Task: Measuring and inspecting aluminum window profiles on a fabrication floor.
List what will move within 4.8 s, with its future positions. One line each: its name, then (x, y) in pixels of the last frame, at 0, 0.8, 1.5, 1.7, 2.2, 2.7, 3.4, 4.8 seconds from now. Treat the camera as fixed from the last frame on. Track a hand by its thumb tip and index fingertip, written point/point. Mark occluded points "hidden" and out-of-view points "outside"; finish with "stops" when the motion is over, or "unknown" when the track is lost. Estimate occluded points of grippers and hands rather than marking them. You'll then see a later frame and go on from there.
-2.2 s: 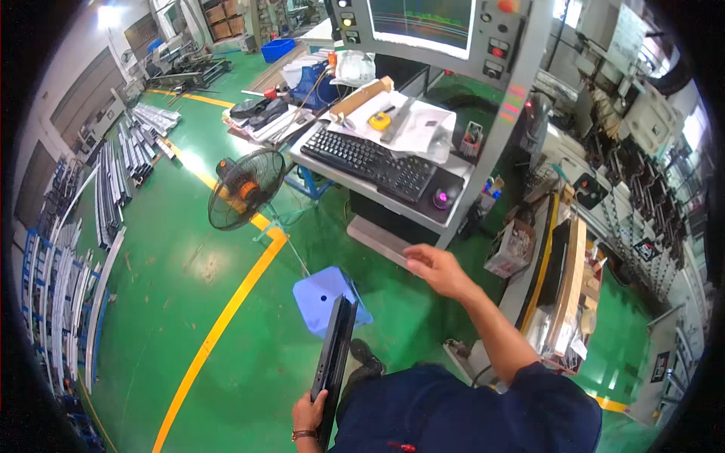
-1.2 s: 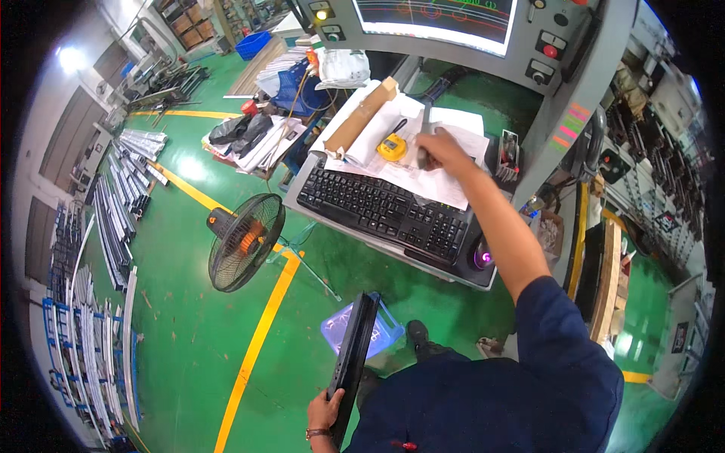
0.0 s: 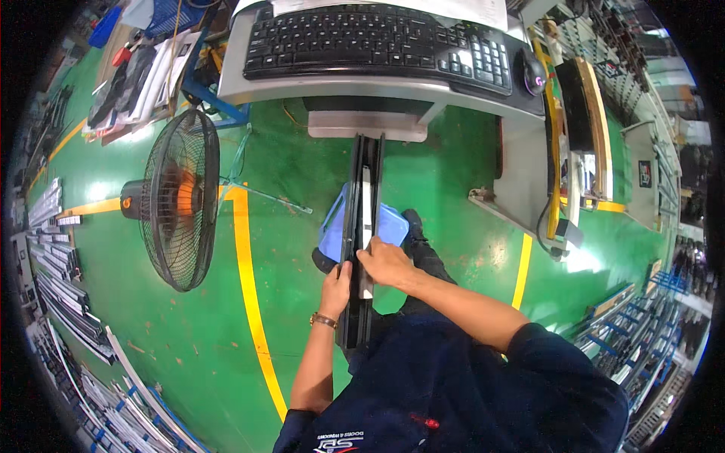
black aluminum window profile: (361, 241) (345, 247) (356, 249) (365, 257) (396, 252) (363, 290) stops
silver metal lock bar: (367, 231) (343, 223) (367, 239) (378, 251) (409, 258) (374, 296) (363, 283) (361, 301)
blue plastic stool: (362, 232) (372, 242) (381, 256) (383, 255) (383, 255) hidden hidden hidden
left hand: (347, 262)/(349, 271) (341, 290)/(336, 284) (348, 286)/(343, 279) (357, 293)/(351, 284) (386, 277)/(379, 265) (361, 309)/(357, 305) (356, 297)/(356, 295) (364, 302)/(359, 294)
right hand: (358, 250)/(373, 252) (358, 219)/(354, 194) (381, 231)/(380, 233) (417, 200)/(405, 199) (428, 191)/(436, 166) (387, 225)/(385, 209) (374, 220)/(370, 209) (368, 241)/(373, 230)

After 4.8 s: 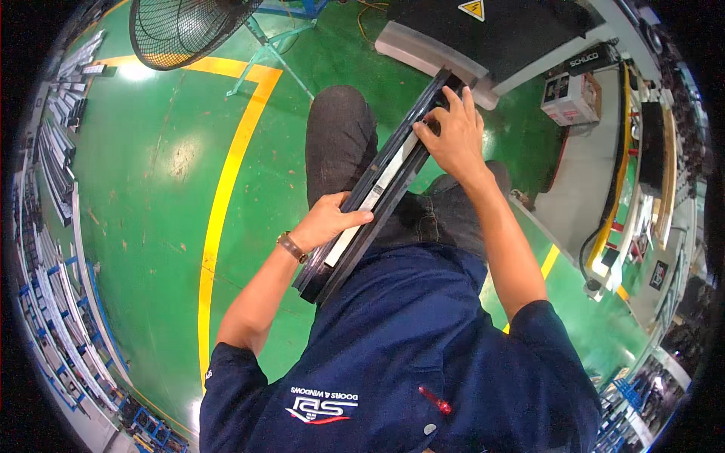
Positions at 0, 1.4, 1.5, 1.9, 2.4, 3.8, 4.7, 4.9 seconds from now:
black aluminum window profile: (377, 193) (382, 183) (383, 182) (388, 183) (389, 180) (389, 188) (397, 186) (393, 183)
silver metal lock bar: (376, 191) (389, 200) (391, 199) (457, 173) (469, 152) (398, 181) (398, 180) (392, 180)
left hand: (371, 214)/(365, 207) (362, 197)/(357, 211) (362, 196)/(359, 210) (362, 197)/(353, 211) (361, 197)/(356, 212) (364, 198)/(366, 210) (371, 226)/(362, 212) (367, 226)/(360, 212)
right hand: (419, 127)/(431, 120) (404, 165)/(404, 166) (388, 187)/(395, 181) (502, 118)/(480, 113) (487, 192)/(476, 158) (406, 182)/(392, 179) (437, 140)/(435, 136) (430, 140)/(430, 136)

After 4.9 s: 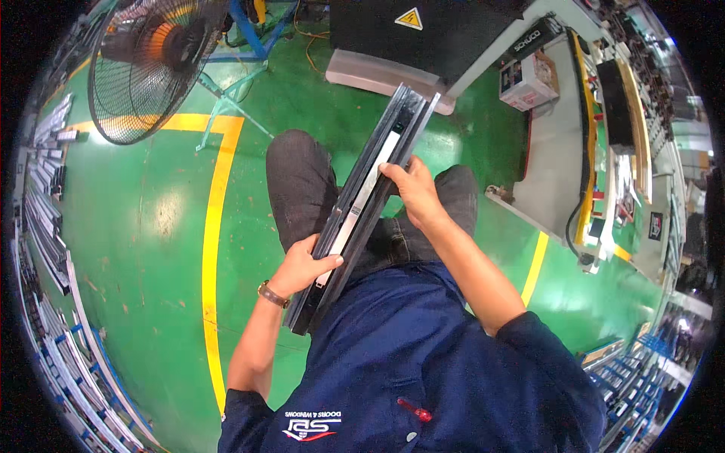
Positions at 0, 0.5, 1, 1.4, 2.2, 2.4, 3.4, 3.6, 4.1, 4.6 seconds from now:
black aluminum window profile: (357, 213) (374, 191) (386, 185) (395, 185) (391, 198) (395, 200) (408, 219) (419, 217) (433, 217) (433, 214)
silver metal lock bar: (356, 210) (371, 196) (371, 206) (371, 219) (364, 238) (368, 239) (407, 217) hidden hidden hidden
left hand: (340, 258)/(333, 245) (350, 255)/(342, 232) (348, 266)/(340, 234) (350, 278)/(344, 239) (333, 289)/(325, 262) (335, 288)/(327, 266) (341, 293)/(326, 264) (348, 294)/(332, 266) (344, 284)/(334, 256) (346, 280)/(342, 249)
right hand: (384, 163)/(384, 159) (404, 153)/(407, 139) (409, 169)/(424, 146) (410, 184)/(432, 146) (410, 201)/(444, 153) (417, 201)/(448, 152) (456, 177)/(456, 166) (472, 179)/(458, 170) (511, 180)/(471, 162) (505, 182)/(476, 163)

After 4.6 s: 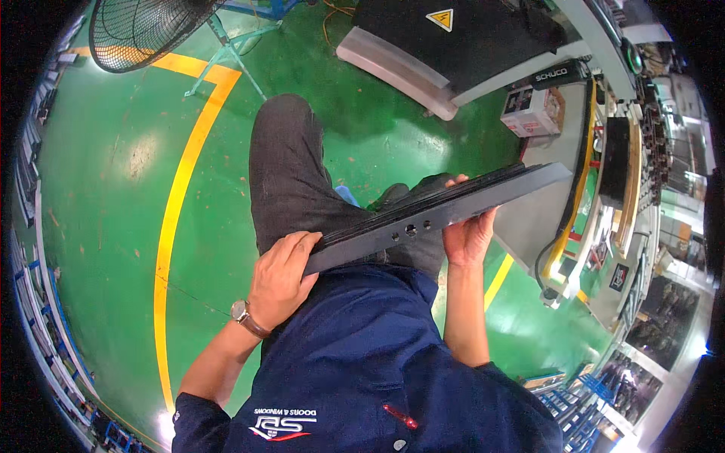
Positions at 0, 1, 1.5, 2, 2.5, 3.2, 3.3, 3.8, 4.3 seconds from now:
black aluminum window profile: (421, 220) (422, 220) (425, 225) (420, 222) (411, 219) stops
left hand: (314, 270)/(318, 236) (312, 275)/(319, 236) (311, 277)/(316, 239) (319, 272)/(326, 229) (376, 249)/(376, 207) (374, 246)/(379, 207) (373, 246)/(378, 208) (375, 243)/(376, 207) (375, 238)/(376, 203)
right hand: (500, 205)/(476, 179) (497, 204)/(475, 174) (500, 208)/(478, 175) (496, 205)/(475, 175) (492, 200)/(467, 174) (491, 198)/(466, 168) (491, 199)/(466, 167) (489, 197)/(460, 170) (488, 194)/(459, 172)

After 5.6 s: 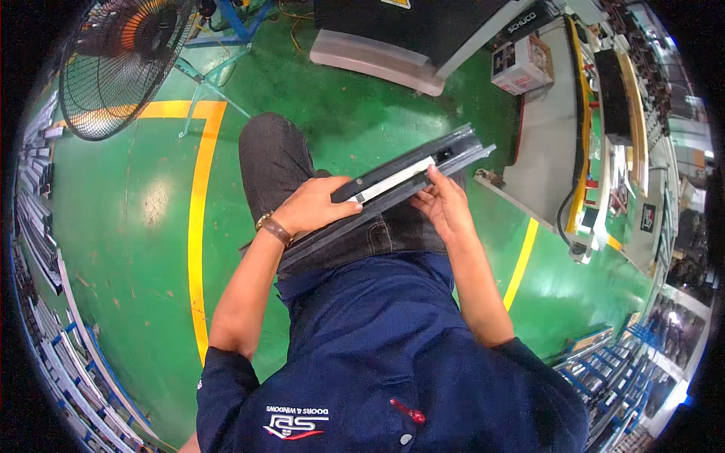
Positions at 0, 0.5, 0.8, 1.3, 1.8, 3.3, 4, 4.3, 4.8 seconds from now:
black aluminum window profile: (368, 202) (379, 220) (384, 224) (375, 219) (382, 222) stops
silver metal lock bar: (360, 198) (376, 217) (378, 225) (375, 219) (382, 222) stops
left hand: (358, 208)/(352, 189) (369, 226)/(371, 195) (359, 227)/(359, 190) (297, 250)/(283, 241) (299, 252)/(292, 242) (299, 256)/(292, 240) (302, 252)/(293, 236) (294, 254)/(279, 235) (343, 238)/(330, 207)
right hand: (432, 167)/(426, 174) (452, 226)/(445, 242) (470, 208)/(466, 210) (457, 201)/(450, 205) (462, 206)/(455, 208) (459, 210)/(454, 206) (456, 207)/(457, 203) (471, 203)/(478, 189) (439, 217)/(436, 189)

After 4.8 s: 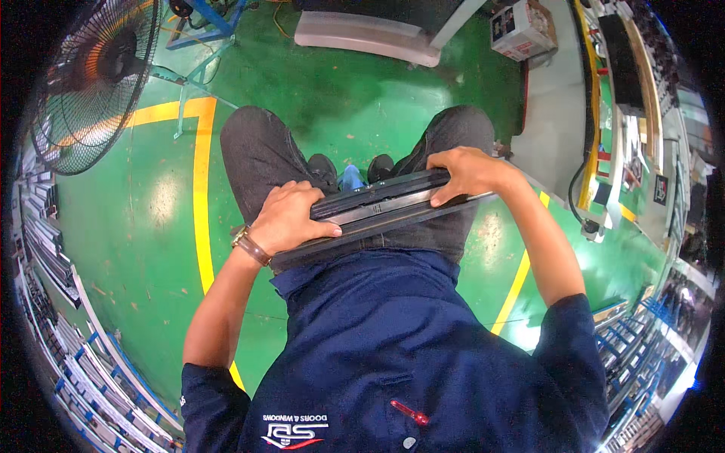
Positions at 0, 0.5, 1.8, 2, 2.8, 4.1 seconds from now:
black aluminum window profile: (374, 210) (374, 215) (367, 229) (365, 227) (367, 225) (363, 208)
left hand: (333, 233)/(318, 201) (335, 242)/(325, 211) (303, 252)/(307, 219) (299, 252)/(306, 217) (304, 248)/(308, 214) (310, 228)/(311, 198)
right hand: (436, 203)/(433, 172) (441, 213)/(442, 180) (456, 223)/(442, 191) (452, 223)/(439, 191) (451, 220)/(439, 190) (437, 208)/(429, 179)

